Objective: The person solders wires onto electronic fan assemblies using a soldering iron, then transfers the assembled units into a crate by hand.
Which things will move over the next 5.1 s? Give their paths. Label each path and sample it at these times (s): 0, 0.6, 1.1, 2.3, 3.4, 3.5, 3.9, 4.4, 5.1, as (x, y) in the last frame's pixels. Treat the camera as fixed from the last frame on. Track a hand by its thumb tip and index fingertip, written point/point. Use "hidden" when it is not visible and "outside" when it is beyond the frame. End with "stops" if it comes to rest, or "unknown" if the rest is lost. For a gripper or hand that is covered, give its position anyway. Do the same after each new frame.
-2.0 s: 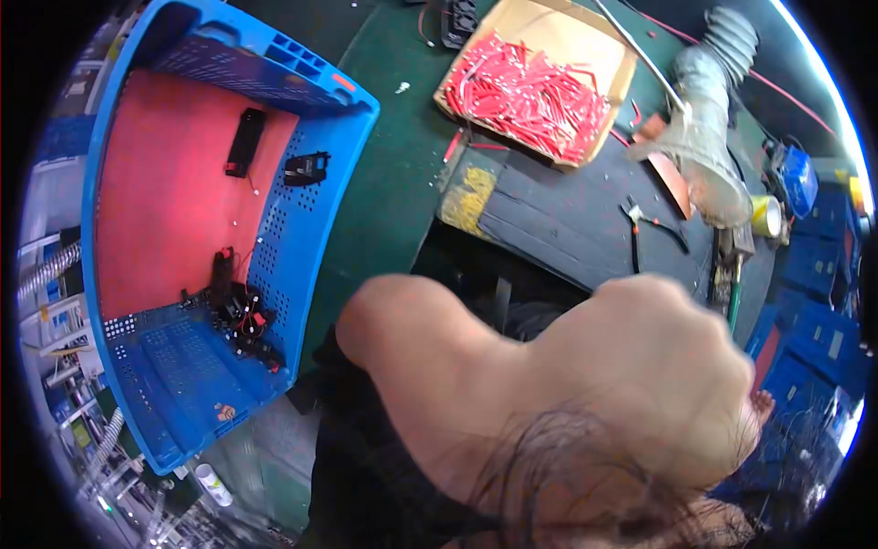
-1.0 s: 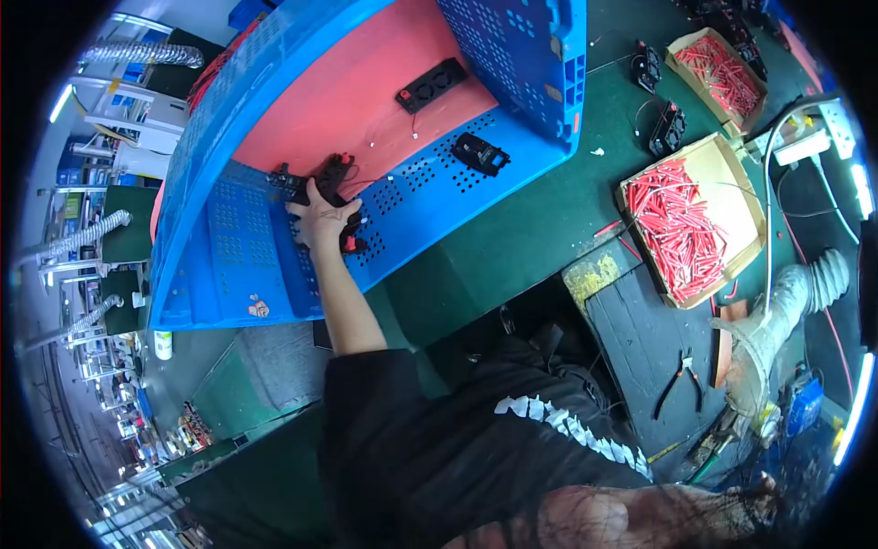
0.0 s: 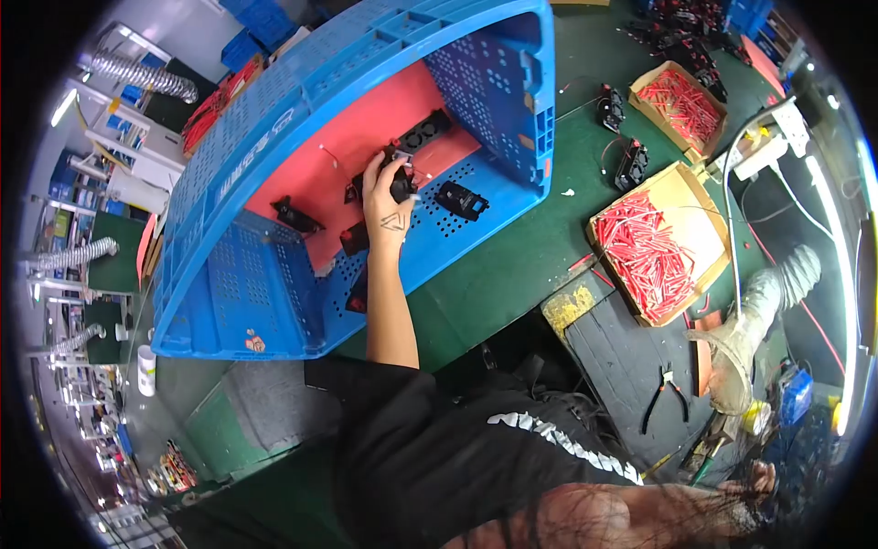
black dual-fan assembly with red leads: (388, 176) (421, 124) (613, 356) (677, 419) (683, 382) stops
green-handled soldering iron: (711, 457) (711, 457) (711, 457) (711, 457) (711, 457) (711, 457) (711, 457) (712, 472) (701, 517)
left hand: (409, 189)/(402, 159) (396, 127)/(391, 120) (569, 388)/(579, 370) (663, 434)/(699, 406) (683, 385)/(705, 370) (683, 376)/(700, 367) (654, 299)/(663, 292) (667, 308)/(673, 302) (680, 335)/(682, 329)
right hand: (764, 480)/(770, 466) (731, 500)/(738, 488) (666, 418)/(667, 386) (692, 426)/(694, 416) (692, 417)/(706, 415) (698, 430)/(709, 427) (710, 490)/(722, 482) (699, 495)/(710, 484) (697, 546)/(697, 532)

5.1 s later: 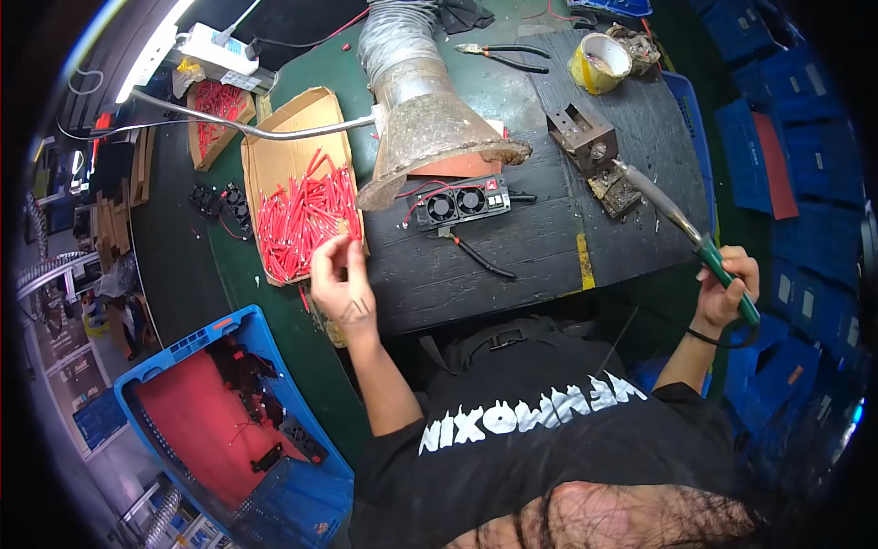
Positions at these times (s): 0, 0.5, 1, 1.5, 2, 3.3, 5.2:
green-handled soldering iron: (700, 244) (616, 251) (614, 243) (611, 231) (612, 235) (607, 243) (593, 241)
short red wire: (351, 231) (471, 215) (444, 243) (404, 270) stops
long silver solder wire: hidden hidden hidden (247, 196) (252, 207) (319, 187) (318, 195)
left hand: (355, 243)/(348, 239) (460, 224)/(455, 215) (425, 242)/(423, 237) (340, 285)/(335, 275) (287, 285)/(282, 279) (467, 225)/(466, 218) (472, 227)/(471, 214)
right hand: (741, 287)/(724, 260) (665, 269)/(644, 257) (661, 257)/(640, 245) (660, 249)/(636, 235) (663, 256)/(640, 241) (655, 260)/(636, 250) (640, 252)/(621, 246)

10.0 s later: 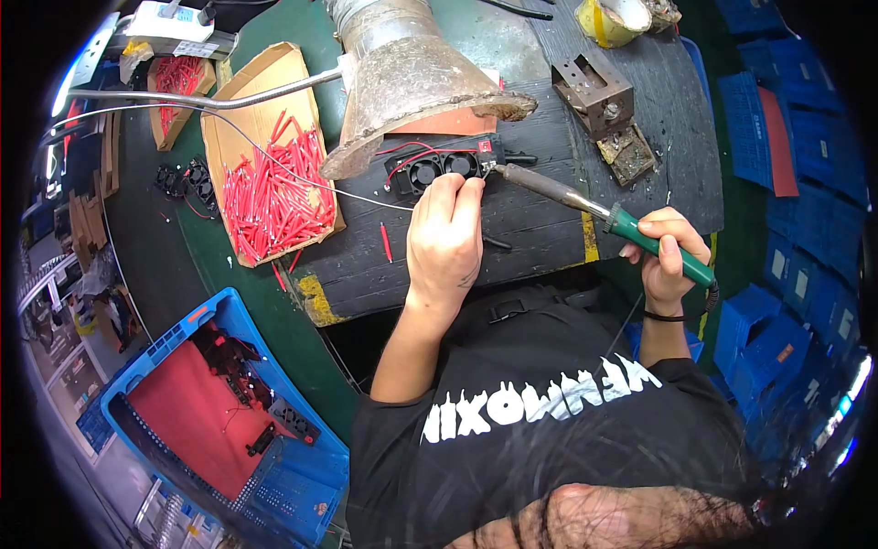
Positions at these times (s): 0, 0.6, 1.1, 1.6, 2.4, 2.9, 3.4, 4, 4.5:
short red wire: (386, 243) (386, 243) (386, 243) (386, 243) (460, 195) (467, 185) (474, 180) (477, 175) (481, 173)
long silver solder wire: (277, 163) (273, 176) (210, 252) (222, 222) stops
left hand: (475, 197)/(474, 181) (460, 203)/(461, 190) (333, 272)/(322, 267) (363, 260)/(348, 253) (445, 210)/(446, 197) (458, 196)/(457, 188) (469, 189)/(470, 180) (477, 184)/(476, 170) (482, 182)/(478, 168)

